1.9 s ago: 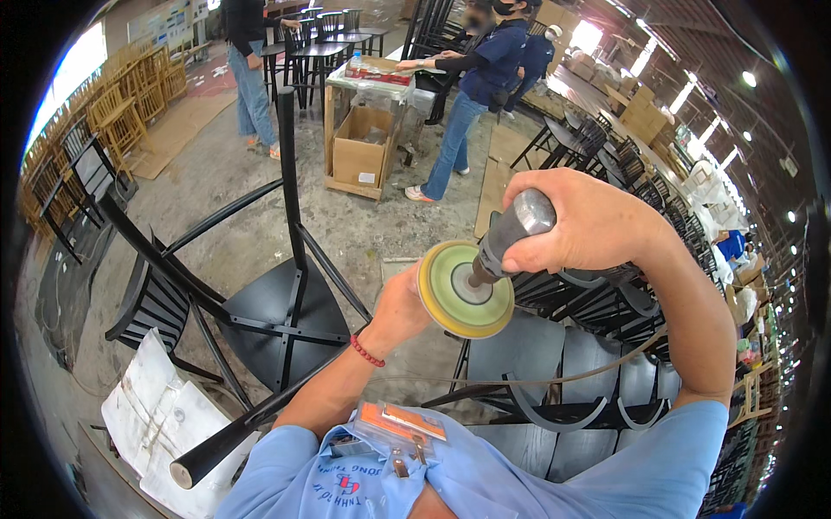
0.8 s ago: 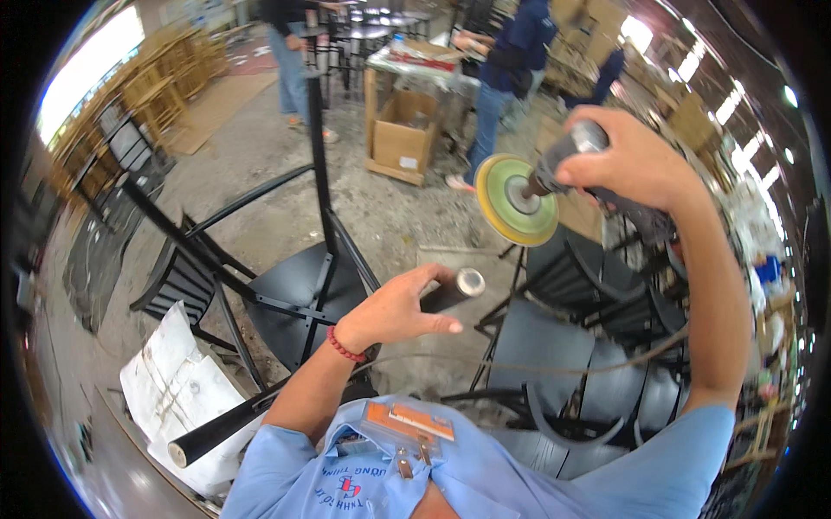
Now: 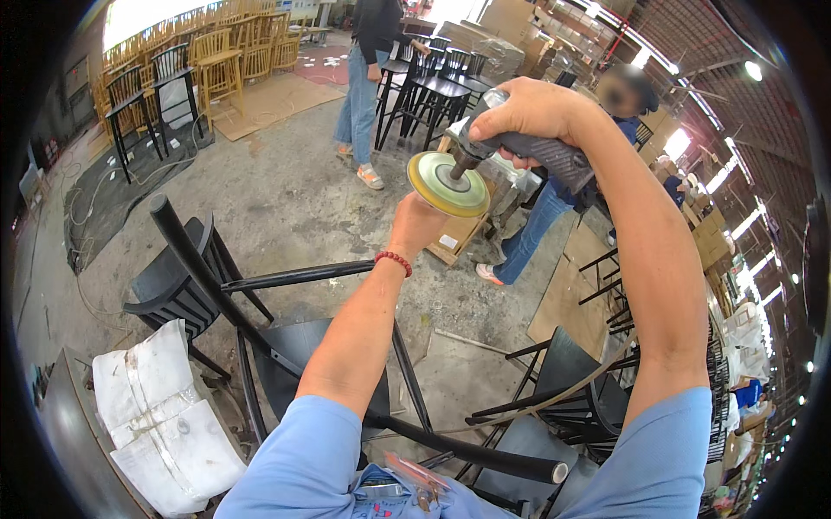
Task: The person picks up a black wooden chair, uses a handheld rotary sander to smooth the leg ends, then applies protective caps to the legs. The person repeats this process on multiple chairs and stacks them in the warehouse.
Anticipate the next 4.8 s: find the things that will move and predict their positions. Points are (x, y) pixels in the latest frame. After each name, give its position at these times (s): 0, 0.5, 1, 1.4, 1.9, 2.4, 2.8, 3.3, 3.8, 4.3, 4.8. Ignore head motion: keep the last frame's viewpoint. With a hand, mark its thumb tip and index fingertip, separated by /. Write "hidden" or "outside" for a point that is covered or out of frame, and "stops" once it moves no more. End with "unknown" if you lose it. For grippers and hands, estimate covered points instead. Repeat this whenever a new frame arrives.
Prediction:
black wooden bar chair: (296, 350) (294, 349) (293, 349) (351, 385) (313, 447) (283, 390) (293, 385) (300, 379) (306, 377) (318, 378) (323, 363)
handheld rotary sander: (483, 149) (529, 155) (508, 148) (569, 156) (611, 225) (91, 177) (152, 151) (141, 164) (121, 177) (130, 167) (127, 138)
left hand: (455, 202)/(448, 193) (455, 203)/(444, 200) (452, 203)/(441, 199) (428, 221)/(414, 204) (107, 209)/(110, 184) (219, 223)/(216, 210) (223, 225)/(223, 217) (221, 226)/(223, 219) (221, 228)/(222, 217) (221, 233)/(223, 221) (221, 227)/(219, 216)
right hand: (481, 138)/(494, 136) (523, 141)/(532, 135) (504, 137)/(513, 130) (571, 144)/(570, 138) (593, 165)/(592, 152) (126, 137)/(159, 121) (183, 129)/(220, 104) (170, 143)/(210, 117) (156, 139)/(192, 114) (168, 140)/(204, 113) (208, 90)/(259, 44)

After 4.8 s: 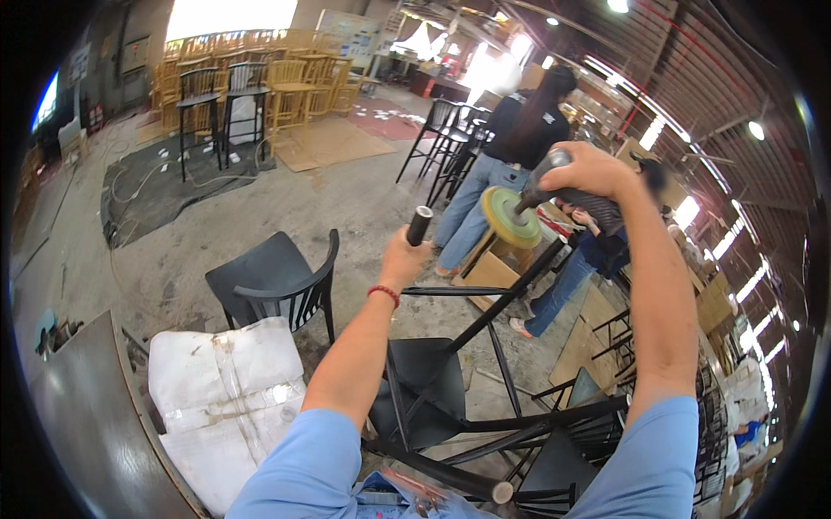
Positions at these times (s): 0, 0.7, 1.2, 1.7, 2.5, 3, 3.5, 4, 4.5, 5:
black wooden bar chair: (426, 370) (419, 381) (419, 381) (419, 381) (419, 381) (419, 381) (399, 368) (420, 370) (426, 383) (417, 384)
handheld rotary sander: (545, 192) (733, 417) (692, 466) (240, 464) (226, 436) stops
rolled white cloth applicator: hidden hidden outside outside outside outside (562, 492) (574, 471) (638, 458) (664, 393)
left hand: (425, 243)/(417, 235) (360, 357)/(349, 340) outside outside outside outside (497, 462)/(482, 446) (492, 463)/(478, 452) (479, 456)/(473, 456) (460, 447)/(452, 452)
right hand: (546, 184)/(551, 168) (752, 410)/(740, 395) (724, 411)/(723, 414) (244, 427)/(244, 397) (283, 516)/(264, 499) outside/(446, 518) (523, 491)/(536, 446) (531, 468)/(545, 438) (604, 451)/(617, 434) (651, 392)/(655, 378)

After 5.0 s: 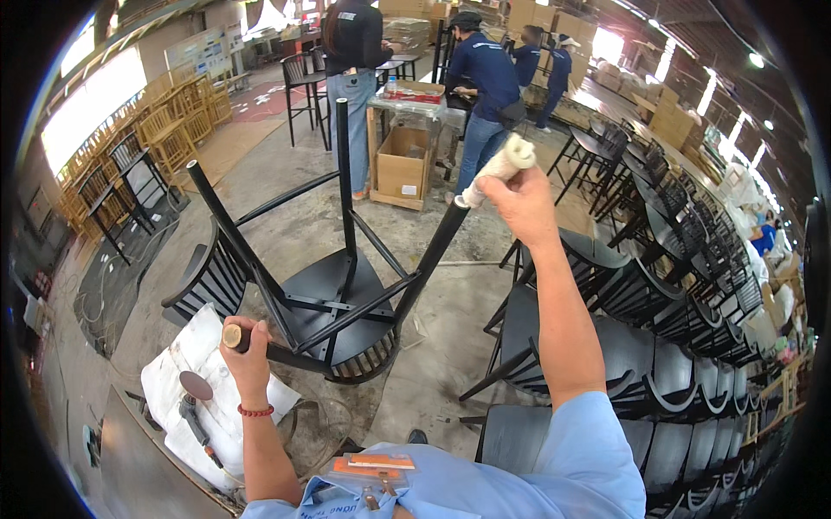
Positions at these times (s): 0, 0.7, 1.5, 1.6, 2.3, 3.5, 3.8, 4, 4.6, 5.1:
rolled white cloth applicator: (499, 170) (496, 159) (491, 156) (483, 147) (344, 73) (318, 70) (191, 124) (183, 140) (186, 139) (169, 165)
left hand: (261, 322)/(254, 329) (268, 329)/(259, 333) (289, 347)/(273, 345) (288, 348)/(272, 344) (285, 359)/(272, 361) (293, 362)/(279, 359) (294, 360)/(282, 357) (295, 359)/(283, 355) (296, 355)/(286, 354) (247, 361)/(252, 331)
right hand: (485, 178)/(491, 161) (482, 173)/(490, 159) (489, 170)/(499, 161) (481, 160)/(491, 152) (339, 79)/(351, 69) (317, 73)/(326, 68) (190, 134)/(195, 123) (182, 151)/(186, 136) (187, 145)/(192, 136) (180, 182)/(178, 167)

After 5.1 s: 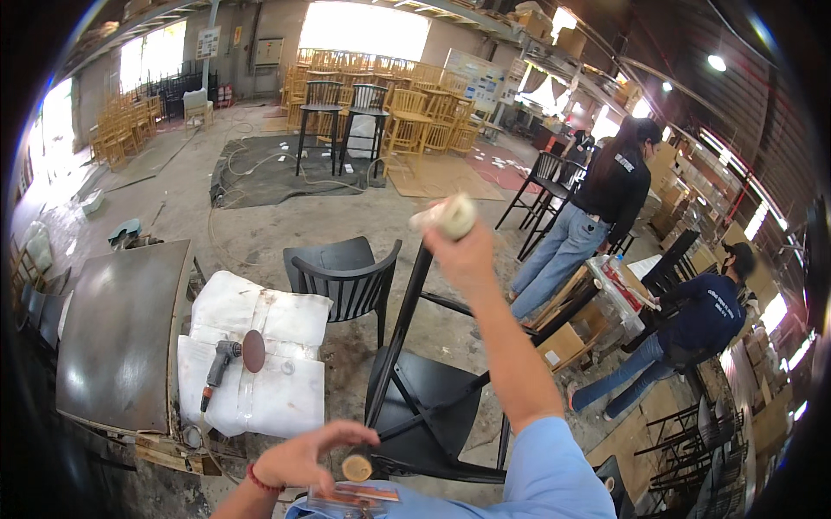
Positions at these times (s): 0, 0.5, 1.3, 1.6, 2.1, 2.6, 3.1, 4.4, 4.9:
black wooden bar chair: (426, 396) (426, 396) (426, 396) (426, 396) (426, 396) (426, 396) (443, 408) stops
rolled white cloth applicator: (445, 217) (251, 366) (179, 431) (175, 430) (180, 433) (196, 456) stops
left hand: (349, 472)/(372, 435) (297, 364)/(317, 360) (201, 443)/(190, 439) (199, 440)/(186, 438) (199, 451)/(180, 447) (329, 469)/(325, 457) (366, 436)/(359, 418) (360, 443)/(360, 428) (358, 441)/(351, 422)
right hand: (433, 230)/(442, 211) (348, 395)/(334, 359) (403, 499)/(405, 497) (414, 515)/(416, 514) outside outside outside outside outside

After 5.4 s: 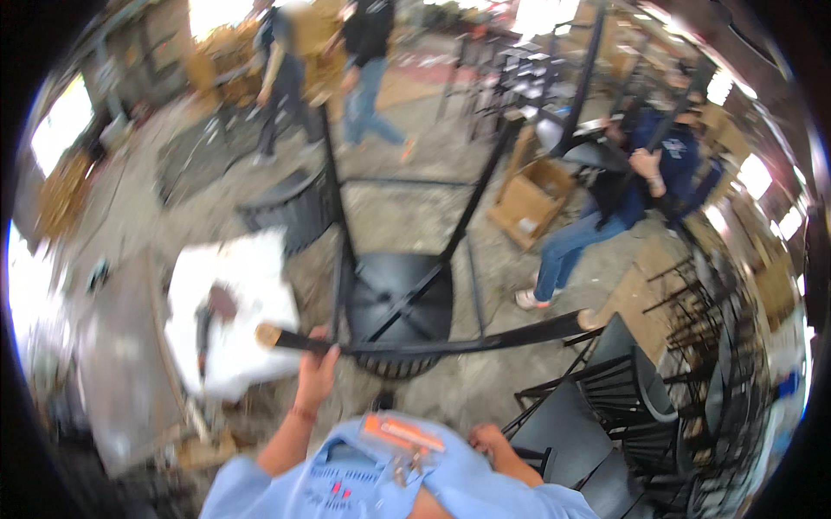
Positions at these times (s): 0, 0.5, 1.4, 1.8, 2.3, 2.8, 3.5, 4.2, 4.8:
black wooden bar chair: (400, 292) (398, 298) (400, 301) (404, 294) (408, 288) (458, 287) (618, 229) (651, 189) (659, 169)
left hand: (337, 350)/(329, 330) (340, 354)/(326, 333) (345, 349)/(322, 333) (317, 362)/(309, 348) (320, 227)/(310, 215) (386, 198)/(379, 196) (624, 122)/(617, 118) (660, 125)/(656, 124) (667, 122)/(664, 121)
right hand: (470, 433)/(468, 436) (476, 429)/(474, 431) (468, 429)/(466, 431) (383, 376)/(376, 358) (471, 339)/(456, 342) (541, 321)/(541, 324) (665, 285)/(664, 281) (700, 252)/(700, 251) (697, 211)/(697, 211)

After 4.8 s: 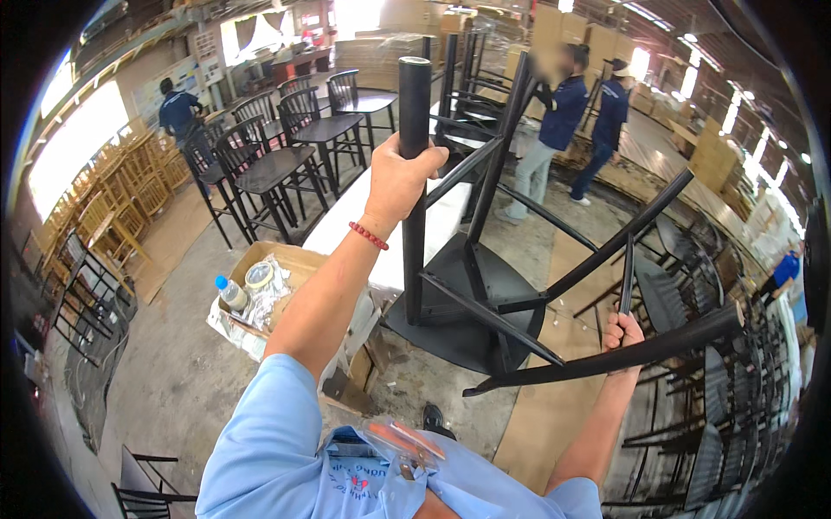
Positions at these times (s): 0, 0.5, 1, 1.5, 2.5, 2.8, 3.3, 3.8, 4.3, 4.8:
black wooden bar chair: (480, 288) (445, 196) (421, 196) (416, 211) (439, 209) (435, 201) (428, 197) (429, 199) (419, 200) (413, 207)
left hand: (443, 149)/(433, 150) (379, 101)/(374, 104) (347, 91)/(328, 102) (273, 178)/(259, 161) (318, 441)/(308, 439) (390, 294)/(384, 291) (374, 130)/(354, 129) (362, 142)/(348, 141) (367, 145)/(342, 147) (328, 411)/(330, 412)
right hand: (620, 314)/(619, 310) (529, 186)/(529, 189) (497, 164)/(492, 167) (509, 169)/(500, 173) (489, 176)/(502, 171) (488, 181)/(502, 174) (499, 166)/(506, 163) (483, 185)/(497, 175) (475, 185)/(500, 171) (467, 211)/(491, 196)

